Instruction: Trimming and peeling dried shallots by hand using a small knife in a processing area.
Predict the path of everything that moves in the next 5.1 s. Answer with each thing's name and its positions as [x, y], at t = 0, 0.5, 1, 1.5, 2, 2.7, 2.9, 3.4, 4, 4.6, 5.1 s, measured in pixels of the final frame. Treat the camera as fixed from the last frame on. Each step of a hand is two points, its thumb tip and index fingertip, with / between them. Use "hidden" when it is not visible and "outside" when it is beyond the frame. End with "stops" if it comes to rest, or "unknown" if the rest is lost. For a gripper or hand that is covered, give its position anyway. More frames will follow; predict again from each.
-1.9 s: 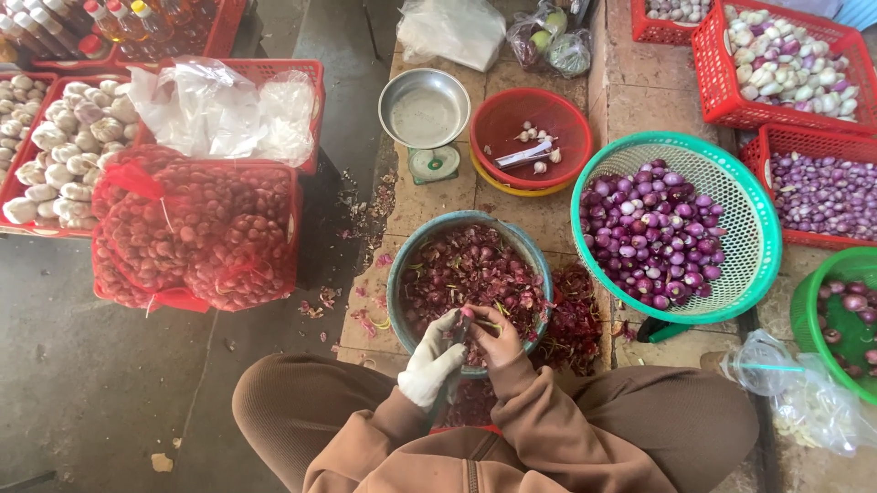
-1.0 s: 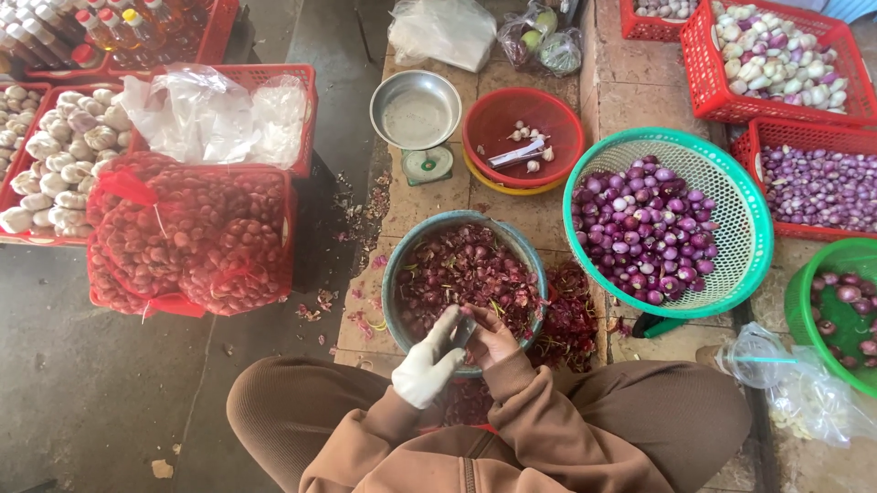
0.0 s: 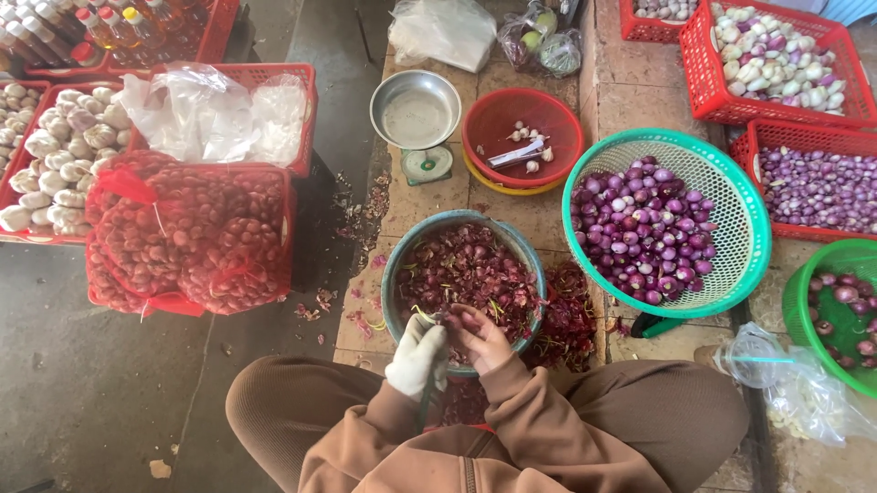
small knife with green handle: [434, 364] [425, 364] [422, 367] [444, 355] [438, 360] [443, 354] [426, 362] [446, 349] [430, 360] [428, 361] [436, 345]
left hand: [443, 330]/[433, 324] [426, 332]/[432, 330] [426, 334]/[429, 307] [448, 353]/[445, 313] [445, 348]/[443, 309] [446, 343]/[446, 309] [427, 330]/[430, 308] [449, 356]/[448, 314] [434, 341]/[435, 306] [431, 340]/[432, 308] [443, 349]/[439, 310]
right hand: [452, 332]/[455, 307] [458, 336]/[447, 314] [462, 329]/[456, 314] [461, 327]/[465, 311] [468, 324]/[464, 315] [467, 327]/[467, 312] stops

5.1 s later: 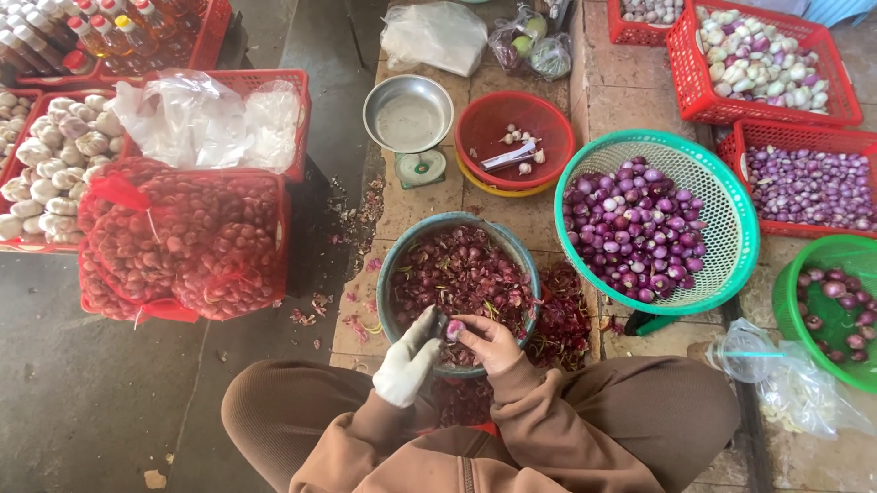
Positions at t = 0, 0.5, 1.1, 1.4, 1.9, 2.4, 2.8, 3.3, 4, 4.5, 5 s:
small knife with green handle: [432, 348] [427, 362] [406, 357] [394, 353] [390, 357] [442, 351] [426, 362] [408, 349] [417, 355] [448, 351] [409, 360]
round reddish-purple shallot: hidden hidden hidden hidden [422, 328] [450, 320] [443, 323] [447, 330] [449, 327] stops
left hand: [438, 351]/[434, 312] [430, 342]/[429, 312] [409, 337]/[404, 307] [395, 329]/[384, 299] [397, 337]/[387, 305] [444, 360]/[438, 317] [431, 331]/[427, 320] [420, 331]/[407, 301] [424, 333]/[420, 304] [451, 361]/[447, 316] [414, 339]/[408, 307]
right hand: [459, 335]/[453, 318] [460, 336]/[450, 318] [518, 295]/[520, 276] [431, 326]/[421, 327] [425, 341]/[419, 320] [453, 331]/[452, 312] [443, 337]/[445, 313] [458, 326]/[449, 309] [462, 326]/[449, 313] [466, 326]/[460, 317] [462, 322]/[453, 309]

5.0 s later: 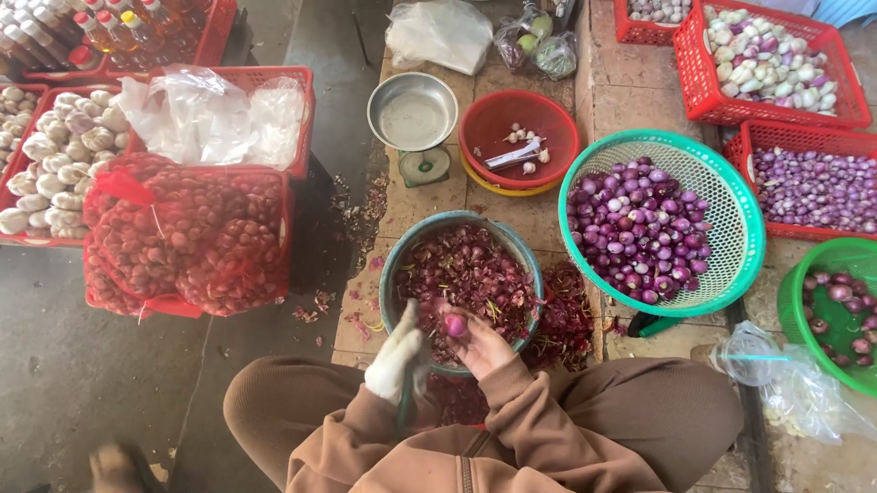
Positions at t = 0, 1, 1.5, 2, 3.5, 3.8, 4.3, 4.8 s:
small knife with green handle: [412, 359] [433, 351] [446, 351] [445, 354] [450, 347] [456, 350] [426, 368] [430, 356]
left hand: [417, 337]/[411, 306] [440, 364]/[435, 315] [445, 367]/[444, 319] [450, 374]/[452, 322] [453, 358]/[450, 319] [457, 369]/[453, 321] [425, 339]/[429, 314] [437, 345]/[429, 312]
right hand: [465, 321]/[456, 308] [459, 336]/[452, 311] [462, 337]/[451, 313] [461, 342]/[453, 311] [470, 333]/[469, 314] stops

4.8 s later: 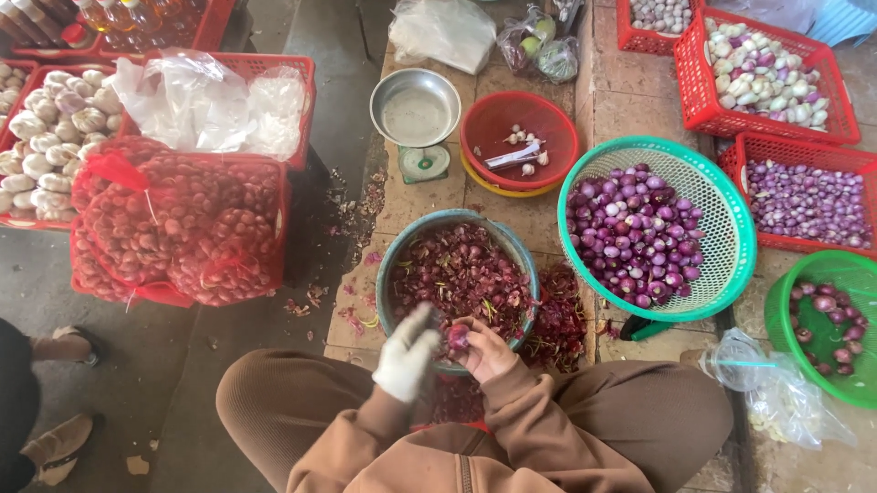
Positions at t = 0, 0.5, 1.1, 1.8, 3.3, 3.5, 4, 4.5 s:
small knife with green handle: [428, 356] [414, 351] [418, 352] [400, 355] [417, 366] [419, 365] [434, 352] [417, 369]
small pale purple shallot: hidden hidden hidden hidden [442, 338] [459, 316] [451, 327] [443, 330]
left hand: [435, 345]/[427, 312] [420, 333]/[413, 302] [422, 337]/[420, 309] [406, 329]/[412, 334] [423, 328]/[416, 313] [429, 349]/[428, 308] [442, 361]/[441, 313] [418, 334]/[424, 324]
right hand: [468, 334]/[456, 320] [466, 333]/[450, 317] [482, 319]/[468, 304] [444, 345]/[439, 338] [443, 345]/[442, 326] [454, 336]/[456, 303] [455, 333]/[450, 316] [457, 336]/[445, 318]

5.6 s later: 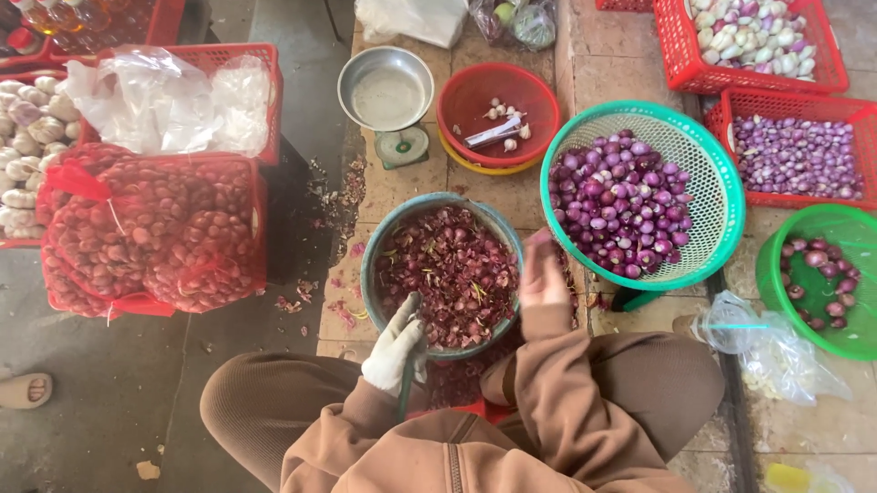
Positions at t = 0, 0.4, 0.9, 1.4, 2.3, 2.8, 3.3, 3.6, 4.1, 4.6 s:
small knife with green handle: [410, 356] [417, 360] [455, 363] [430, 345] [432, 350] [431, 349] [446, 333] [433, 345] [416, 349] [421, 351]
left hand: [417, 328]/[412, 297] [426, 332]/[411, 295] [469, 326]/[469, 305] [434, 312]/[421, 299] [440, 329]/[439, 300] [437, 337]/[443, 301] [448, 346]/[443, 306] [435, 329]/[433, 316] [417, 325]/[437, 322] [429, 346]/[423, 297]
right hand: [535, 259]/[534, 246] [471, 313]/[475, 296] [422, 268]/[414, 268] [482, 326]/[475, 315] [461, 315]/[455, 303] [461, 311]/[459, 296] [458, 318]/[458, 304] [447, 328]/[449, 309] [455, 324]/[444, 303] [458, 316]/[452, 296]

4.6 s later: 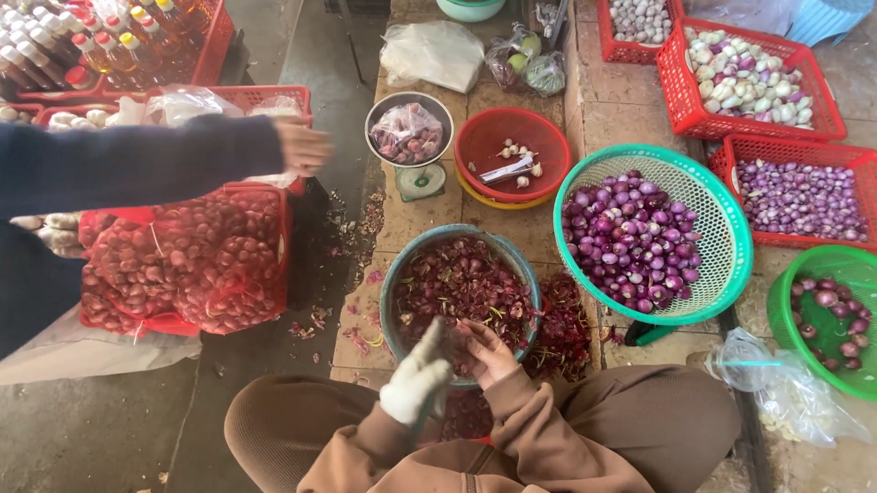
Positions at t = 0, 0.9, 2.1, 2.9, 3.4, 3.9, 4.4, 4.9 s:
small knife with green handle: [436, 373] [453, 357] [452, 363] [415, 369] [428, 374] [420, 373] stops
left hand: [444, 367]/[439, 319] [453, 366]/[449, 338] [454, 379]/[453, 335] [417, 345]/[413, 316] [438, 365]/[439, 326] [421, 347]/[417, 318] [420, 346]/[416, 316] [426, 354]/[422, 325]
right hand: [471, 340]/[465, 321] [462, 349]/[461, 336] [464, 344]/[463, 324] [462, 347]/[453, 324] [468, 346]/[467, 328] [466, 351]/[448, 333] [492, 305]/[481, 299] [475, 321]/[473, 306]

